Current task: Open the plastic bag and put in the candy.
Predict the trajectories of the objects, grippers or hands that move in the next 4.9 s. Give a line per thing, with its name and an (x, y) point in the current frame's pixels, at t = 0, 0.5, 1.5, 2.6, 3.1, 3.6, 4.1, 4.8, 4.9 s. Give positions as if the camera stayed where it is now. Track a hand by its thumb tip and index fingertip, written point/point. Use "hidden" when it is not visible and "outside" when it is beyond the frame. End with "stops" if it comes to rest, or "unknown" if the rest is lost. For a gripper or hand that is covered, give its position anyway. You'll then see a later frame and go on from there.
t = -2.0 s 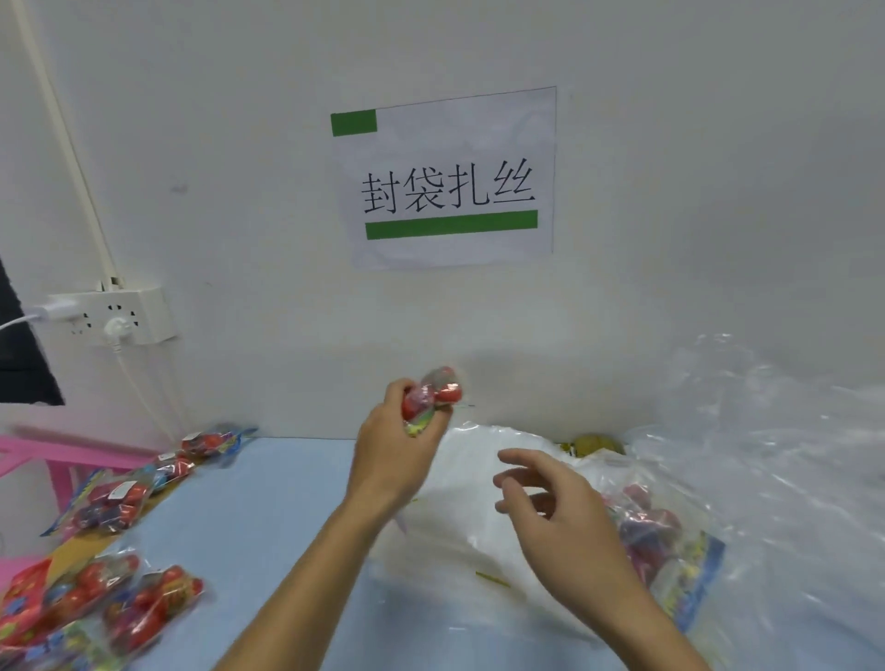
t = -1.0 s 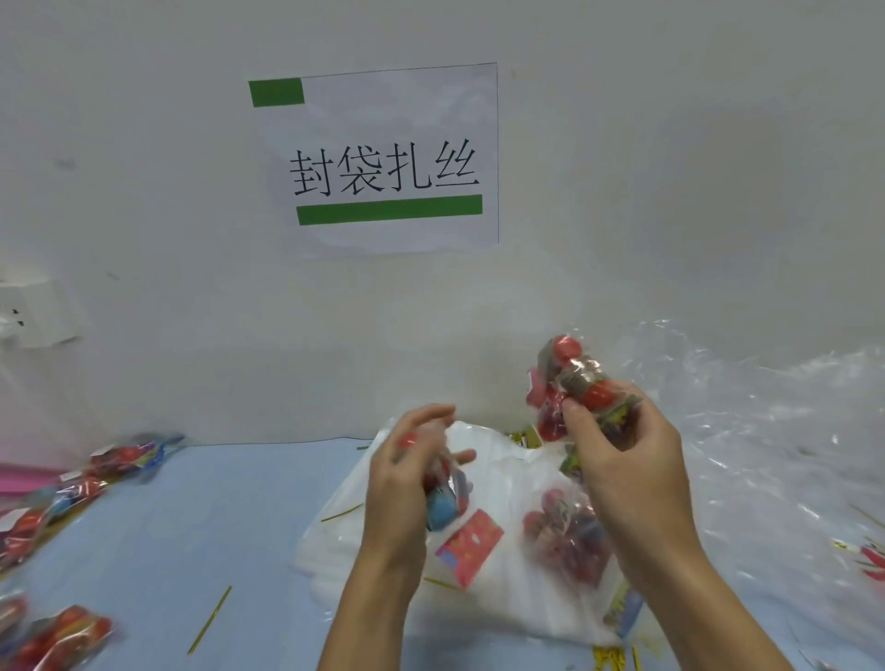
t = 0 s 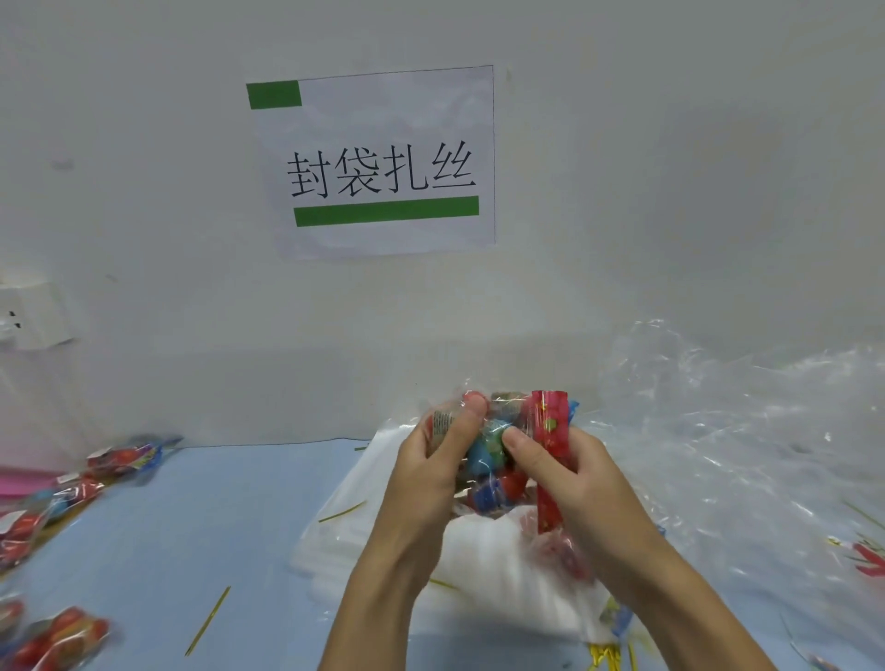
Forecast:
bunch of colorful candy packets: (503, 454) (518, 456) (863, 415) (623, 513) (602, 462) (596, 470) (559, 470) stops
clear plastic bag with candy: (574, 556) (574, 556) (641, 523) (605, 556) (599, 518) (587, 503) (566, 498) (561, 515) (566, 515)
left hand: (497, 400)/(498, 402) (470, 383)/(497, 428) (644, 519)/(637, 487) (537, 479)/(572, 385) (556, 446)/(551, 415) (574, 420)/(567, 480) (540, 423)/(575, 418) (498, 461)/(543, 455) (500, 469)/(536, 469)
right hand: (507, 426)/(491, 436) (505, 428)/(506, 441) outside/(832, 361) (582, 517)/(606, 503) (564, 445)/(600, 444) (560, 443)/(581, 451) (511, 477)/(502, 462) (538, 447)/(551, 459) (546, 434)/(560, 453)

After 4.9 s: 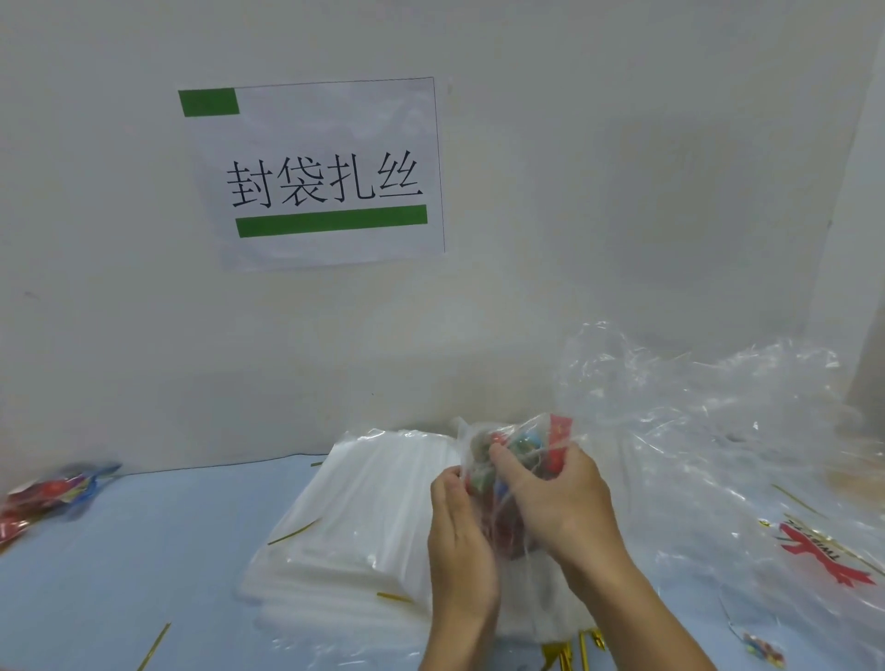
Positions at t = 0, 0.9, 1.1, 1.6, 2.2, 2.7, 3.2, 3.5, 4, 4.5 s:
bunch of colorful candy packets: (514, 470) (512, 477) (510, 462) (510, 476) (511, 471) (499, 472) (500, 484) (492, 497) (512, 477) (498, 487)
clear plastic bag with candy: (514, 519) (512, 532) (505, 521) (517, 528) (518, 526) (510, 531) (511, 537) (498, 543) (520, 524) (509, 525)
left hand: (452, 477)/(487, 474) (473, 468)/(483, 453) (472, 452)/(482, 444) (483, 454)/(495, 457) (470, 456)/(460, 432) (475, 448)/(479, 423) (488, 475)/(498, 464) (460, 444)/(465, 437) (499, 437)/(515, 447) (447, 469)/(455, 450)
right hand: (495, 439)/(510, 457) (471, 476)/(472, 475) (467, 453)/(482, 465) (469, 470)/(496, 502) (485, 448)/(504, 486) (459, 465)/(464, 492) (467, 489)/(462, 495) (458, 510)/(475, 517) (488, 459)/(484, 466) (481, 471)/(498, 499)

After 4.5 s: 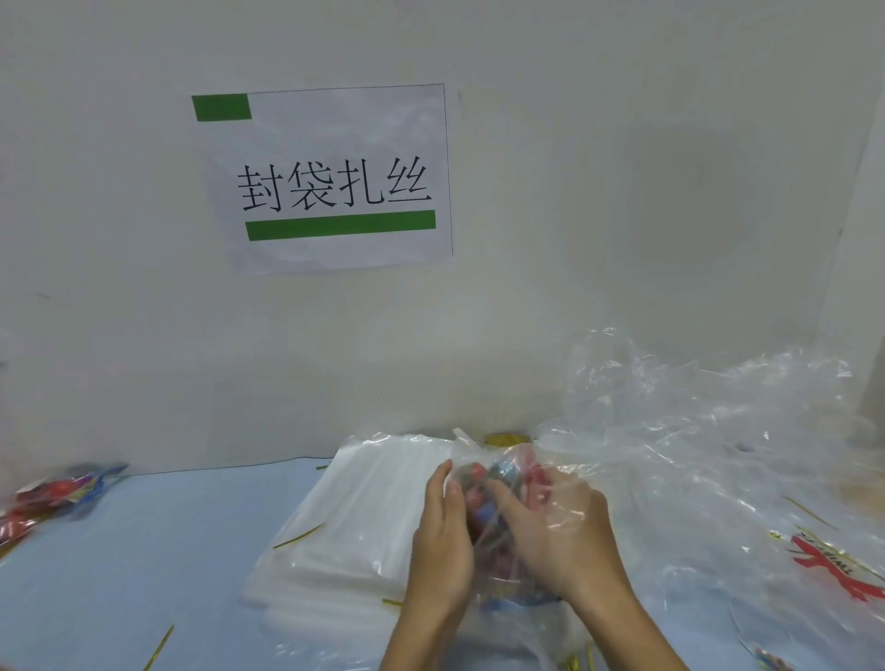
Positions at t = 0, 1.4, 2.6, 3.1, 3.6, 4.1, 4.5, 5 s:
bunch of colorful candy packets: (505, 494) (547, 537) (469, 513) (461, 625) (507, 608) (472, 648) (475, 652) (470, 664)
clear plastic bag with candy: (516, 533) (566, 540) (505, 504) (505, 570) (527, 586) (508, 610) (506, 624) (498, 669)
left hand: (453, 475)/(462, 456) (554, 468)/(560, 452) (412, 406)/(441, 419) (411, 442)/(424, 442) (411, 474)/(435, 426) (462, 409)/(501, 393) (480, 503)/(514, 520) (484, 540)/(508, 561)
right hand: (488, 477)/(504, 506) (537, 491)/(564, 525) (603, 440)/(584, 404) (594, 456)/(578, 420) (561, 441)/(544, 402) (583, 441)/(567, 412) (554, 456)/(547, 425) (522, 525)/(521, 559)

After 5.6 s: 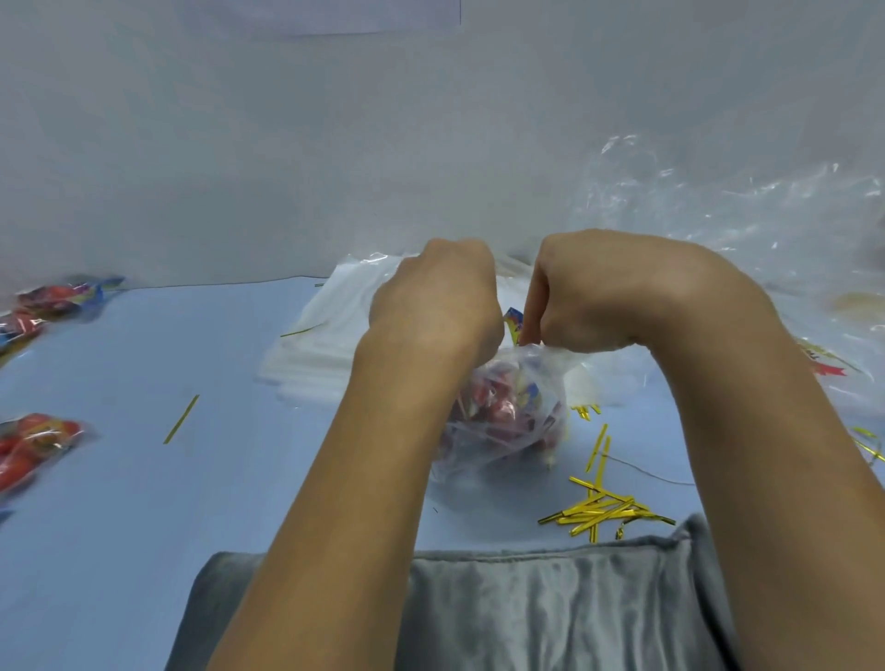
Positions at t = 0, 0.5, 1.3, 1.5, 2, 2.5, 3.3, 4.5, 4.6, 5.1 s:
bunch of colorful candy packets: (480, 404) (474, 419) (458, 405) (467, 407) (481, 409) (477, 408) (455, 407) (446, 405) (448, 404) (460, 336)
clear plastic bag with candy: (501, 408) (500, 419) (489, 414) (491, 412) (500, 418) (497, 410) (491, 396) (483, 372) (486, 370) (497, 290)
left hand: (465, 318)/(475, 308) (464, 350)/(469, 353) (462, 331)/(452, 345) (459, 322)/(461, 321) (471, 329)/(476, 321) (451, 324)/(458, 326) (448, 230)/(475, 238) (418, 307)/(374, 296) (394, 294)/(391, 291) (363, 167)/(367, 150)
right hand: (536, 318)/(524, 328) (552, 330)/(553, 343) (535, 322)/(526, 327) (521, 327)/(545, 332) (513, 357)/(546, 335) (549, 323)/(576, 327) (514, 265)/(491, 282) (532, 314)/(535, 263) (560, 296)/(538, 262) (604, 159)/(581, 126)

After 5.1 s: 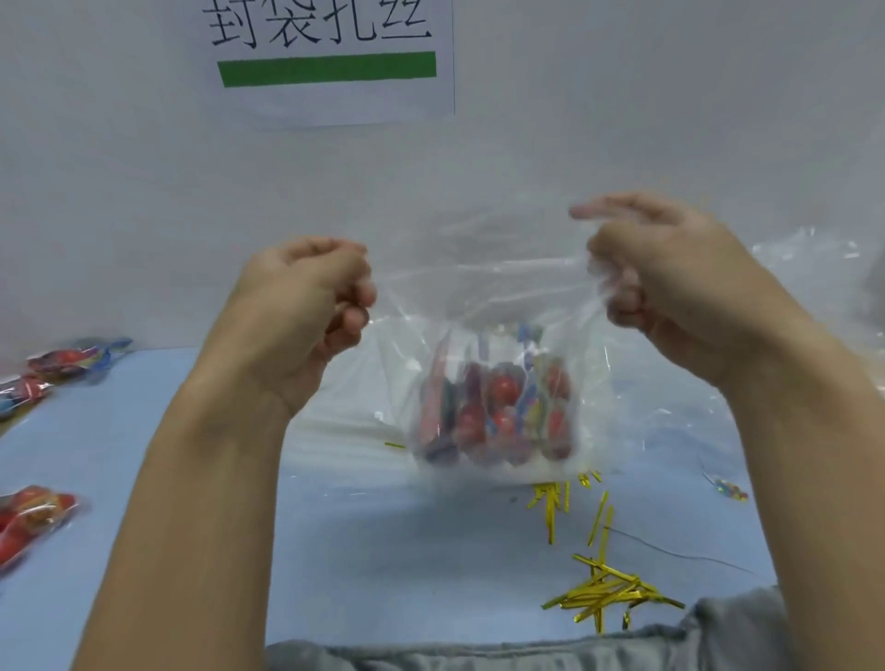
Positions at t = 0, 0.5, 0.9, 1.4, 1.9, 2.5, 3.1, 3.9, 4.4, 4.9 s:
bunch of colorful candy packets: (456, 412) (456, 439) (468, 444) (466, 437) (402, 438) (403, 442) (415, 452) (405, 436) (425, 432) (411, 464)
clear plastic bag with candy: (491, 367) (487, 391) (499, 403) (496, 413) (424, 411) (430, 418) (449, 424) (430, 402) (443, 393) (443, 437)
left hand: (364, 257)/(367, 242) (340, 216)/(347, 237) (428, 470)/(423, 296) (496, 352)/(486, 360) (439, 298)/(451, 308) (441, 290)/(439, 296) (493, 378)/(487, 342) (421, 307)/(448, 316) (457, 308)/(473, 293) (496, 388)/(489, 330)
right hand: (588, 245)/(565, 216) (569, 267)/(555, 248) (561, 267)/(557, 260) (470, 261)/(470, 263) (416, 440)/(432, 404) (444, 373)/(447, 370) (448, 346)/(473, 354) (402, 427)/(424, 379) (402, 401)/(415, 378) (498, 290)/(481, 293)

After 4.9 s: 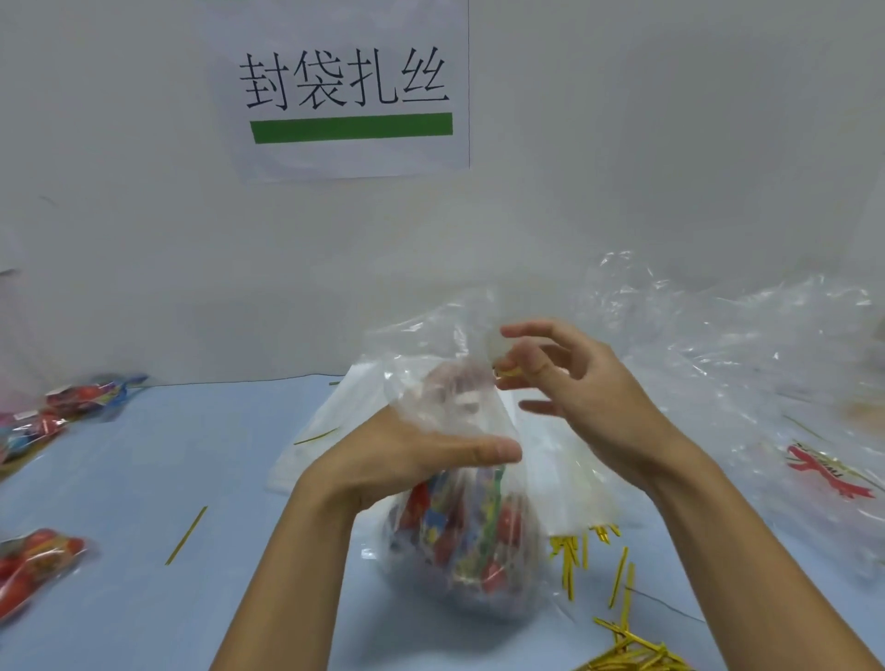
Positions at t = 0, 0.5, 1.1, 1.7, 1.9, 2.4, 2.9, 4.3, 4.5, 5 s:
bunch of colorful candy packets: (429, 519) (424, 514) (429, 534) (439, 528) (439, 531) (442, 555) (444, 537) (410, 460) (406, 455) (419, 475)
clear plastic bag with candy: (460, 491) (467, 489) (465, 511) (462, 531) (460, 542) (485, 541) (479, 524) (441, 440) (426, 439) (439, 445)
left hand: (515, 444)/(505, 380) (487, 410)/(479, 393) (450, 468)/(456, 436) (454, 462)/(462, 438) (451, 467)/(459, 453) (441, 445)/(462, 441) (477, 382)/(469, 343) (417, 343)/(426, 366) (415, 351)/(408, 381) (448, 375)/(455, 399)
right hand: (516, 345)/(498, 344) (525, 340)/(519, 333) (546, 325)/(494, 357) (506, 491)/(474, 460) (500, 497)/(501, 495) (529, 447)/(536, 472) (478, 325)/(462, 331) (445, 346)/(468, 284) (404, 474)/(408, 408) (418, 455)/(429, 446)

